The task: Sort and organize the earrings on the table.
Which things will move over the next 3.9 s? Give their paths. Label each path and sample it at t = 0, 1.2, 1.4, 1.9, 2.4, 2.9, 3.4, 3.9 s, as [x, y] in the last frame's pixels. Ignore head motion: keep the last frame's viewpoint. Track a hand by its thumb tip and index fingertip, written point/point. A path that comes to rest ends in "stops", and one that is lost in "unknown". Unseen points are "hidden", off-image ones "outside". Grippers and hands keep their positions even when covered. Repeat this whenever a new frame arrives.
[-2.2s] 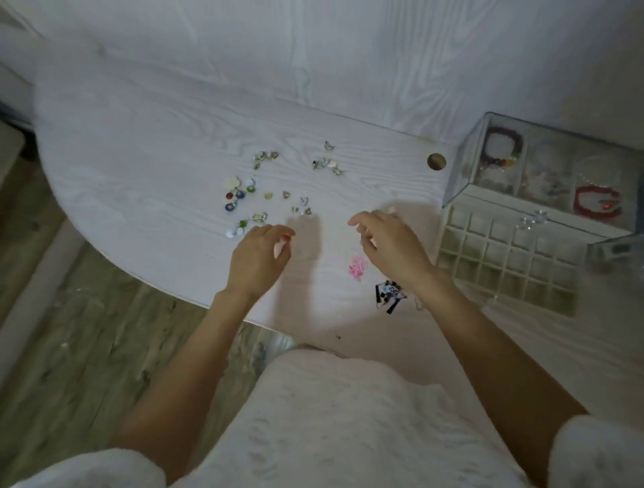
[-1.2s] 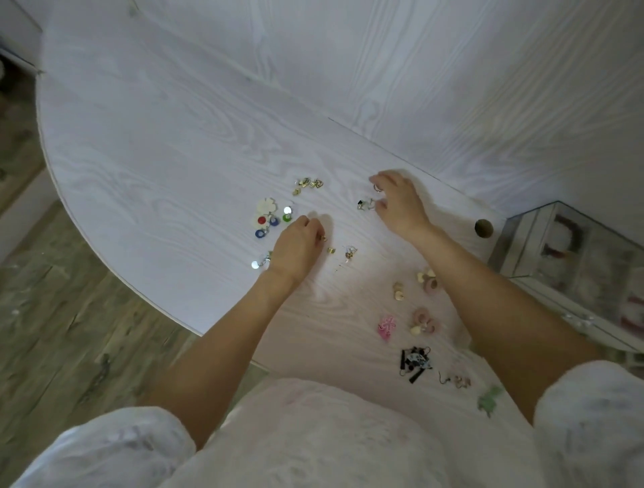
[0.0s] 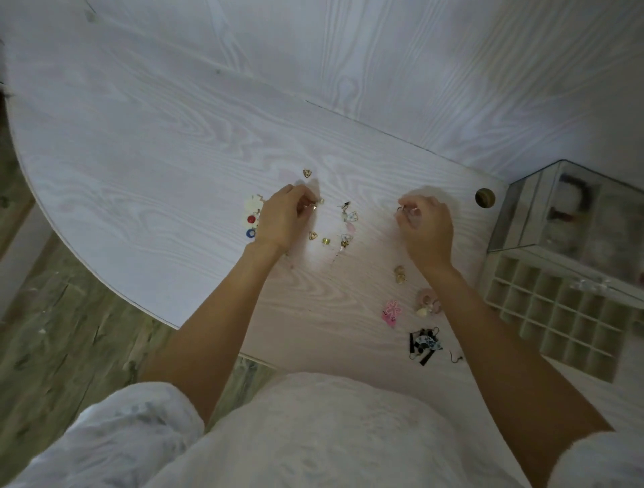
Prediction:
small crescent metal earring: [404, 208] [384, 227] [383, 228] [420, 280] [522, 400] [570, 406] [557, 402] hidden
small crescent metal earring: hidden [352, 217] [345, 223] [380, 237] [442, 294] [496, 343] [544, 387] hidden
left hand: [307, 209]/[312, 202] [347, 225]/[347, 224] [339, 227]/[344, 224] [379, 236]/[383, 237] [483, 394]/[490, 393] [549, 402]/[543, 386] [541, 396]/[545, 386] [536, 410]/[539, 396]
right hand: [402, 210]/[401, 201] [389, 233]/[384, 221] [389, 232]/[382, 225] [418, 283]/[423, 274] [518, 402]/[523, 394] [574, 413]/[576, 400] [563, 415]/[561, 392] [571, 429]/[567, 416]

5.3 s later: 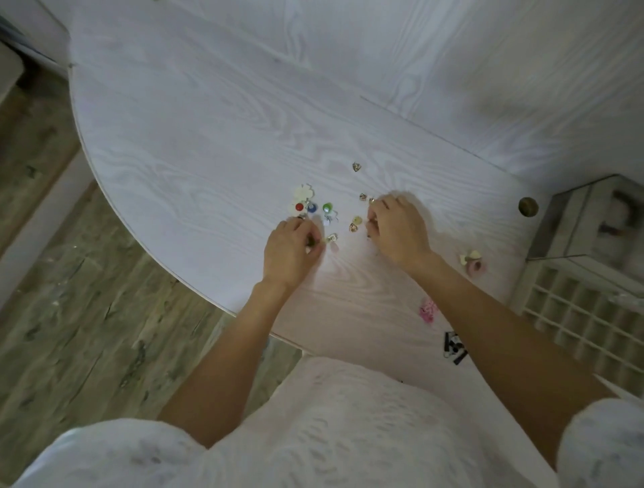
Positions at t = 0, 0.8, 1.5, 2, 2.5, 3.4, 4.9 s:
green and white drop earring: hidden [306, 240] [392, 308] [402, 340] [407, 333] [402, 330] [402, 330]
green and white drop earring: [329, 211] [351, 212] [443, 334] [435, 353] [413, 347] [408, 343] [408, 343]
cream flower earring with blue bead: [305, 193] [305, 193] [305, 193] [305, 193] [305, 193] [305, 193] [442, 384]
red-centered flower earring with blue bead: [299, 207] [299, 207] [299, 207] [299, 207] [299, 207] [299, 207] [477, 403]
left hand: [319, 244]/[315, 241] [301, 243]/[304, 237] [403, 311]/[403, 308] [398, 349]/[407, 320] [401, 343]/[407, 328] [295, 221]/[288, 206] [434, 387]/[435, 382]
right hand: [373, 216]/[374, 213] [350, 212]/[345, 205] [439, 334]/[439, 334] [433, 363]/[438, 345] [415, 350]/[413, 333] [358, 221]/[346, 207] [478, 401]/[480, 394]

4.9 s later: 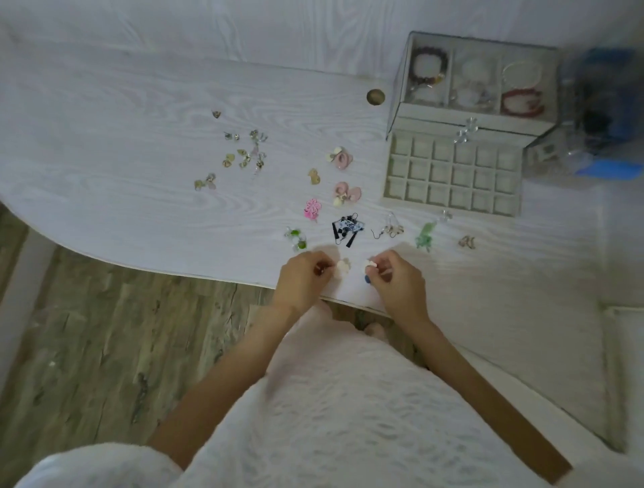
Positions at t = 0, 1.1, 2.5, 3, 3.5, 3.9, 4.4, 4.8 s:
cream flower earring with blue bead: [342, 268] [342, 262] [339, 255] stops
red-centered flower earring with blue bead: [370, 270] [358, 264] [346, 271] stops
pale pink drop earring: [211, 184] [211, 184] [176, 170] [329, 223] [401, 267] [394, 271] [389, 264] hidden
pale pink drop earring: hidden hidden [251, 139] [355, 243] [423, 274] [420, 273] [394, 269] hidden
left hand: [329, 269]/[332, 267] [335, 270]/[343, 248] [181, 168]/[182, 168] [326, 229]/[333, 221] [385, 271]/[401, 259] [383, 278]/[392, 258] [381, 262]/[390, 250] [316, 226]/[322, 222]
right hand: [369, 267]/[372, 263] [351, 272]/[350, 251] [261, 136]/[259, 138] [357, 244]/[359, 240] [423, 273]/[430, 269] [421, 286]/[418, 263] [394, 275]/[394, 259] [366, 241]/[358, 233]

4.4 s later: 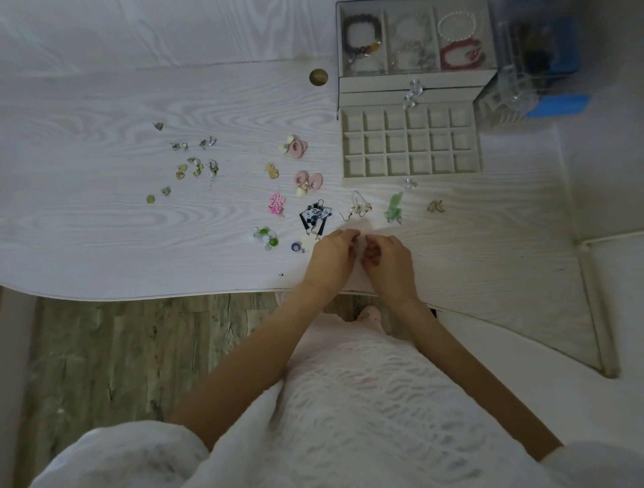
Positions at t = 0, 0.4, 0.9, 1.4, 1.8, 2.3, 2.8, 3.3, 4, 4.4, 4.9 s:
pale pink drop earring: [363, 249] hidden hidden hidden hidden [350, 243] stops
black and gold stud earring: [151, 199] [151, 199] [151, 199] [138, 198] [145, 193] [139, 188] [185, 195] [227, 200] hidden hidden hidden
black and gold stud earring: [182, 168] [182, 168] [182, 168] [181, 170] [181, 172] [216, 177] [253, 183] [257, 186] [253, 193] stops
small silver crystal earring: [211, 141] [211, 141] [211, 141] [211, 141] [211, 141] [211, 141] [211, 141] [211, 141] [211, 141] [211, 141] [269, 171]
left hand: [350, 244]/[357, 230] [272, 222]/[278, 217] [156, 210]/[148, 196] [151, 201]/[149, 193] [152, 199]/[152, 190] [150, 203]/[149, 204] [234, 201]/[238, 188] [229, 203]/[234, 190] [219, 196]/[222, 189] [191, 178]/[194, 165] [202, 157]/[209, 157]
right hand: [365, 254]/[363, 238] [329, 227]/[319, 221] [197, 165]/[183, 161] [180, 166]/[174, 162] [183, 167]/[180, 167] [237, 193]/[235, 193] [253, 177]/[254, 177] [262, 182]/[256, 176] [254, 178]/[246, 167] [216, 137]/[203, 124] [222, 156]/[224, 154]

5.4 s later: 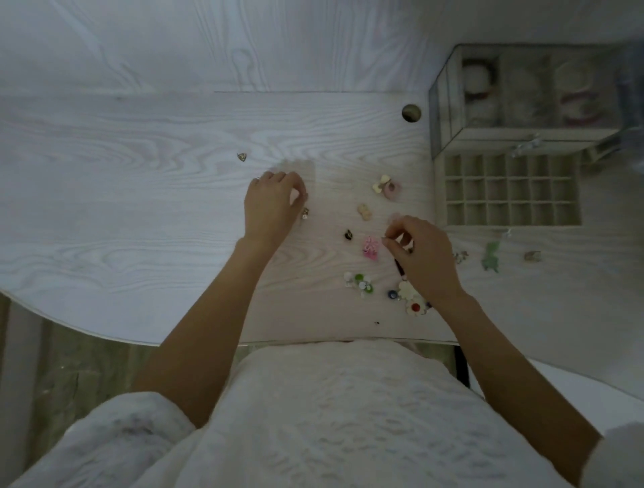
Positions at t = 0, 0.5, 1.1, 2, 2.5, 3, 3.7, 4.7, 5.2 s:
small silver crystal earring: [439, 255] [515, 298] [516, 300] [498, 298] [486, 297] [486, 297] hidden hidden hidden
small shiny dangling earring: [305, 211] [305, 211] [305, 211] [305, 211] [312, 209] [319, 206] [493, 298] [527, 291] [527, 302]
small shiny dangling earring: hidden [295, 206] [295, 206] [295, 206] [291, 198] [287, 190] [450, 297] [525, 291] [522, 298]
left hand: [303, 192]/[299, 191] [499, 294]/[494, 291] [499, 291]/[496, 283] [335, 242]/[338, 232] [289, 201]/[294, 197] [285, 189]/[284, 185] [443, 294]/[444, 293] [518, 293]/[511, 278] [516, 310]/[518, 292]
right hand: [384, 241]/[387, 240] [511, 297]/[515, 295] [514, 305]/[512, 287] [398, 245]/[385, 236] [305, 213]/[300, 211] [325, 208]/[317, 196] [492, 296]/[495, 295] [536, 304]/[531, 281] [531, 309]/[521, 293]

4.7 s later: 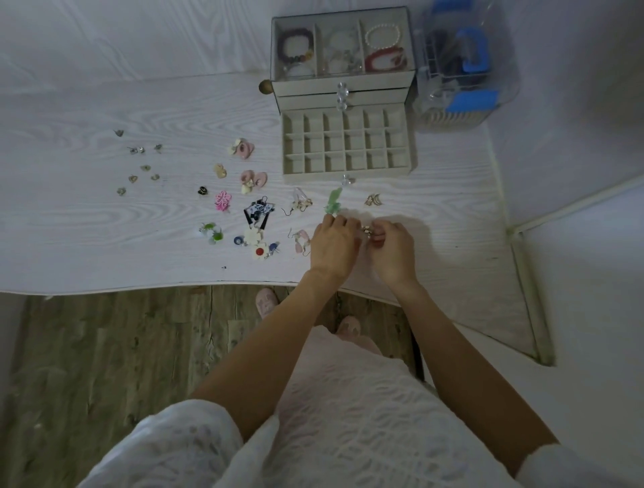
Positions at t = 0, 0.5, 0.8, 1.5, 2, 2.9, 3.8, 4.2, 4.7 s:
small shiny dangling earring: [369, 232] [346, 233] [346, 233] [346, 233] [346, 233] [346, 233] hidden hidden hidden
small shiny dangling earring: [363, 230] [342, 230] [342, 230] [342, 230] [342, 230] [342, 230] hidden hidden hidden
small square gold stud earring: [155, 177] [155, 177] [155, 177] [155, 177] [155, 177] hidden hidden [199, 151] [196, 156]
small square gold stud earring: [142, 150] [142, 150] [142, 150] [142, 150] [142, 150] [142, 150] [172, 160] [185, 165] hidden
left hand: [353, 231]/[353, 221] [318, 234]/[326, 220] [165, 214]/[178, 202] [123, 197]/[117, 186] [121, 197]/[122, 188] [151, 153]/[154, 139] [177, 174]/[181, 173] [184, 165]/[187, 161] [185, 159]/[189, 153]
right hand: [373, 242]/[372, 223] [345, 237]/[339, 224] [245, 207]/[237, 193] [151, 151]/[148, 153] [149, 150]/[147, 151] [174, 172]/[179, 176] [204, 142]/[204, 145] [212, 150]/[205, 148] [212, 147]/[203, 139]

